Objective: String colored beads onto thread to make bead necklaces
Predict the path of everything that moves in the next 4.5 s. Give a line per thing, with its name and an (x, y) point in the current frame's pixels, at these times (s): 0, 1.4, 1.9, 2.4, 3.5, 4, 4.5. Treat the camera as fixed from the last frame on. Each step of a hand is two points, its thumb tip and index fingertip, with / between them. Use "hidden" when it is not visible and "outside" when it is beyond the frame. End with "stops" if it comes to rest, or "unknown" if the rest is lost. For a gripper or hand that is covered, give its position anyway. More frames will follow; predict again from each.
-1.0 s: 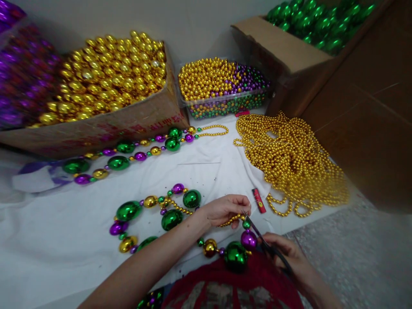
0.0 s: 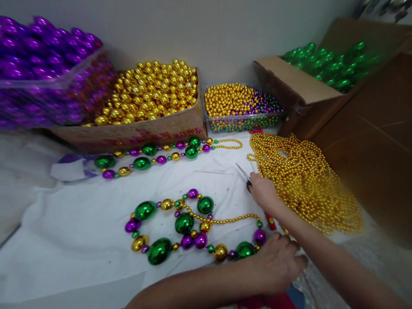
red lighter: (271, 222) (275, 215) (268, 211) (286, 224) (277, 227) (273, 225) (277, 225)
right hand: (252, 185)/(251, 181) (275, 213)/(266, 212) (260, 215)/(257, 208) (284, 228)/(279, 227) (280, 220)/(273, 233) (276, 220)/(274, 220) (281, 220)/(276, 221)

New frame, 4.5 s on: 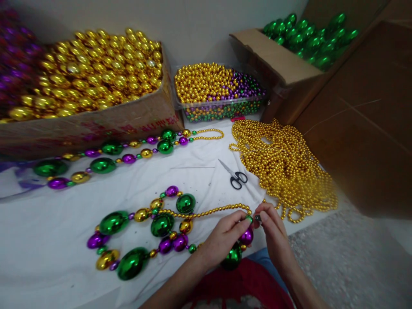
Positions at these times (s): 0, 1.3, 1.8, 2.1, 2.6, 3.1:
red lighter: (259, 220) (261, 223) (268, 203) (261, 203) (252, 202) (244, 202)
green, purple and gold bead necklace: (167, 229) (179, 227) (176, 229) (147, 246) hidden hidden
left hand: (252, 220)/(252, 230) (262, 225)/(260, 235) (251, 220)/(254, 229) (205, 201)/(221, 209) unknown
right hand: (263, 213)/(259, 215) (267, 216)/(267, 216) (275, 201)/(265, 201) (234, 202)/(229, 198) unknown

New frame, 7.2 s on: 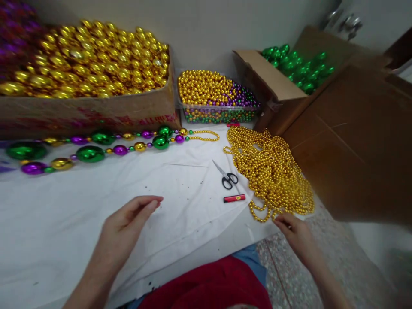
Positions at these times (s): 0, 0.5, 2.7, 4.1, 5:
long strand of small gold beads: (269, 173) (269, 173) (269, 173) (237, 224) (229, 238)
left hand: (161, 204)/(163, 202) (240, 231)/(241, 233) unknown
right hand: (277, 220)/(275, 224) (273, 213)/(269, 214) (247, 229)/(253, 241) (168, 277)/(170, 283) (177, 297)/(172, 305)

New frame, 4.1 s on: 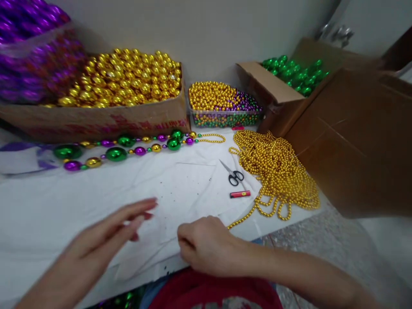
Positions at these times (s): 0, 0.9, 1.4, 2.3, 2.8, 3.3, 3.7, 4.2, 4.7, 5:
long strand of small gold beads: (243, 219) (237, 233) (209, 270) (207, 244) (216, 233) (206, 235) (209, 230) (209, 229) (209, 226) (217, 227)
left hand: (142, 222)/(149, 206) (179, 285)/(178, 286) (174, 288)/(164, 300) (138, 272)/(134, 281) (164, 258)/(162, 262) (168, 254)/(165, 258) (168, 256)/(167, 260) (168, 255)/(166, 261) (184, 229)/(182, 209) (215, 231)/(215, 230)
right hand: (186, 251)/(187, 257) (192, 274)/(187, 280) (201, 280)/(191, 270) (246, 237)/(242, 234) (247, 227)/(245, 226) (210, 235)/(207, 237) (214, 223)/(215, 229) (217, 220)/(218, 225) (209, 225)/(210, 230) (213, 222)/(216, 227)

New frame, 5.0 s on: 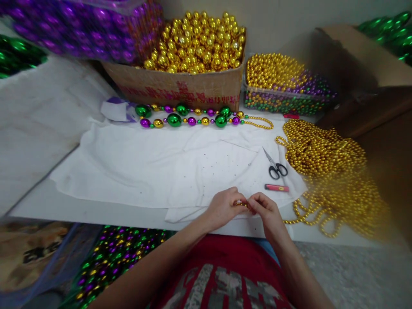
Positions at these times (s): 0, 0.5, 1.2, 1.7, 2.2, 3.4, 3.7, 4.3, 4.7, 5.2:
black-handled scissors: (275, 167) (275, 167) (271, 166) (286, 208) (286, 229) (285, 235) (271, 233) (273, 232) (280, 172) (277, 168)
long strand of small gold beads: (243, 204) (254, 211) (259, 207) (256, 203) (260, 212) (265, 217) (263, 216) (264, 210) (264, 205) (262, 205)
left hand: (249, 208)/(247, 207) (249, 205)/(245, 207) (246, 192)/(243, 198) (246, 189)/(241, 194) (252, 201)/(246, 206) (255, 215)/(252, 218) (255, 214)/(254, 217) (261, 211)/(258, 216) (257, 201)/(252, 209) (258, 202)/(253, 209)
right hand: (250, 200)/(251, 206) (249, 197)/(250, 202) (274, 169)/(272, 168) (290, 220)/(280, 199) (297, 242)/(279, 226) (288, 248)/(272, 233) (285, 253)/(267, 229) (286, 253)/(265, 236) (282, 176)/(279, 169) (264, 191)/(257, 180)

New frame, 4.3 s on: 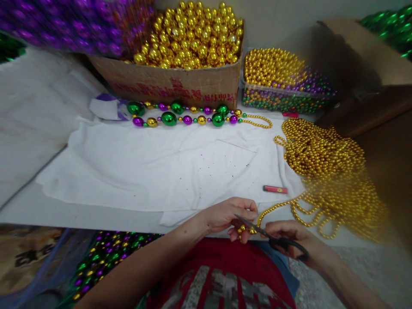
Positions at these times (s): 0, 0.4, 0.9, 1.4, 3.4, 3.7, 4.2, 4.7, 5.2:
black-handled scissors: (272, 239) (279, 173) (275, 169) stops
long strand of small gold beads: (263, 215) (262, 210) (261, 210) (268, 210) (239, 186) (292, 90) (266, 143) (241, 195) (246, 214)
left hand: (259, 218)/(257, 221) (255, 207)/(250, 214) (256, 207)/(252, 214) (258, 221)/(253, 227) unknown
right hand: (286, 262)/(264, 242) (281, 178)/(278, 171) (263, 195)/(256, 184) (285, 254)/(287, 271) (337, 197)/(340, 201) outside unknown

